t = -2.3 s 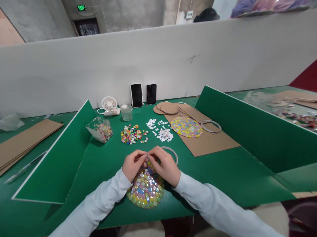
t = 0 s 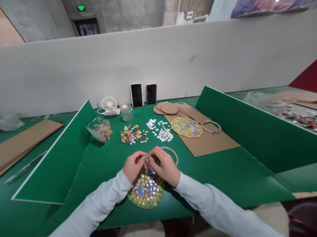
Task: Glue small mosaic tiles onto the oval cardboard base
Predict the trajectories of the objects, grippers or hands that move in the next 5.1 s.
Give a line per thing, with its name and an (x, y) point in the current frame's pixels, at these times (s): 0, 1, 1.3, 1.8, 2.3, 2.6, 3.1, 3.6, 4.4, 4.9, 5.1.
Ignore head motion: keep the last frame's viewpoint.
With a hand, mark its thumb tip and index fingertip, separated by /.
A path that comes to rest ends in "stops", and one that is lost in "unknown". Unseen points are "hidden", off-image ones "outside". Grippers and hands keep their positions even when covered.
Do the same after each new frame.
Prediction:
left hand: (148, 156)/(149, 158) (148, 155)/(148, 156) (147, 154)/(147, 155) (146, 153)/(147, 156) (144, 152)/(145, 155) (147, 155)/(144, 157) (147, 159)/(147, 163) (146, 159)/(145, 164) (146, 157)/(146, 161) (146, 156)/(145, 159) (147, 157)/(145, 158)
right hand: (149, 157)/(150, 161) (151, 156)/(152, 160) (153, 153)/(153, 157) (160, 142)/(159, 144) (167, 140)/(164, 140) (166, 140)/(162, 141) (164, 139)/(161, 140) stops

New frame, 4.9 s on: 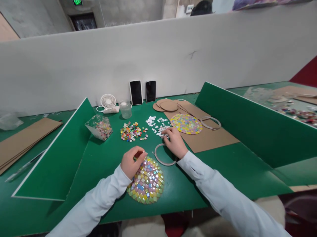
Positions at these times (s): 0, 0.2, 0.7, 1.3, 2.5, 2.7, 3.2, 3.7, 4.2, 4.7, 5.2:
round cardboard base covered in shiny mosaic tiles: (145, 180) (145, 180) (145, 180) (145, 180) (145, 180) (145, 180) (145, 180) (145, 180) (145, 180) (144, 179) (144, 172)
small mosaic tile: (146, 153) (147, 154) (144, 153) (148, 148) (146, 152) (146, 151) (149, 147) (150, 147) (151, 146) (151, 147) (147, 152)
left hand: (145, 153)/(145, 156) (146, 154)/(145, 154) (144, 152)/(142, 153) (146, 153)/(149, 150) (147, 151)/(146, 156) (147, 152)/(148, 155) (145, 151)/(148, 148) (145, 151)/(150, 148) (142, 150)/(144, 149) (145, 164)/(149, 155) (143, 157)/(147, 150)
right hand: (164, 136)/(161, 135) (164, 136)/(161, 135) (162, 138)/(159, 136) (151, 149)/(149, 150) (149, 153)/(148, 155) (150, 151)/(149, 154) (152, 148)/(150, 150) (152, 147)/(150, 149) (153, 147)/(152, 148) (152, 148)/(151, 150) (149, 153)/(148, 155)

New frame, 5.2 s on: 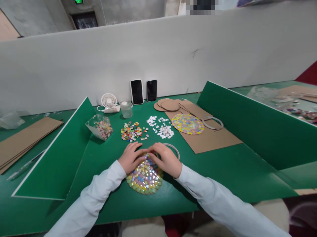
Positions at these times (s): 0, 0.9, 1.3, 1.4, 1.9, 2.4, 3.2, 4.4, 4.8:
small mosaic tile: (148, 153) (146, 164) (146, 165) stops
left hand: (144, 157)/(147, 150) (139, 148)/(142, 145) stops
right hand: (150, 153)/(148, 155) (150, 163)/(146, 167) (151, 166)/(145, 170) (151, 166)/(145, 170) (151, 166)/(145, 171) (150, 167)/(145, 170) (150, 172)/(147, 173) stops

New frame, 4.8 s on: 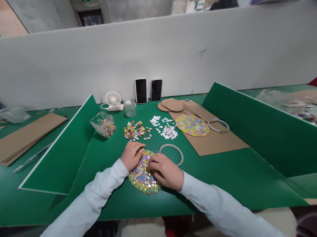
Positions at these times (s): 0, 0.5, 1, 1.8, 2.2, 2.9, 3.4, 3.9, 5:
left hand: (143, 149)/(146, 147) (143, 149)/(146, 149) (141, 171)/(150, 170) (148, 166)/(147, 168) (145, 161)/(146, 166) (146, 162)/(145, 164) (148, 167)/(148, 167) (148, 169)/(149, 168) (155, 178)/(150, 167)
right hand: (154, 170)/(147, 172) (155, 168)/(148, 170) (156, 164)/(149, 165) stops

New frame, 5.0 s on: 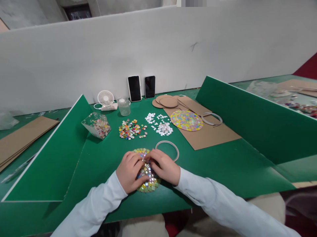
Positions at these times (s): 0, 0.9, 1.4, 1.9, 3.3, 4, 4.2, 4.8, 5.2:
left hand: (151, 177)/(146, 166) (151, 178)/(146, 167) (150, 177)/(145, 168) (148, 178)/(146, 168) (148, 179)/(145, 169) (138, 171)/(138, 156) (135, 173)/(138, 159) (145, 184)/(145, 168) (147, 181)/(145, 168)
right hand: (153, 162)/(146, 163) (153, 162)/(146, 162) (153, 162)/(146, 162) (152, 161)/(146, 162) (152, 161)/(145, 162) (154, 158)/(147, 158) (157, 152)/(151, 151) (158, 152)/(152, 148) (158, 151)/(153, 148)

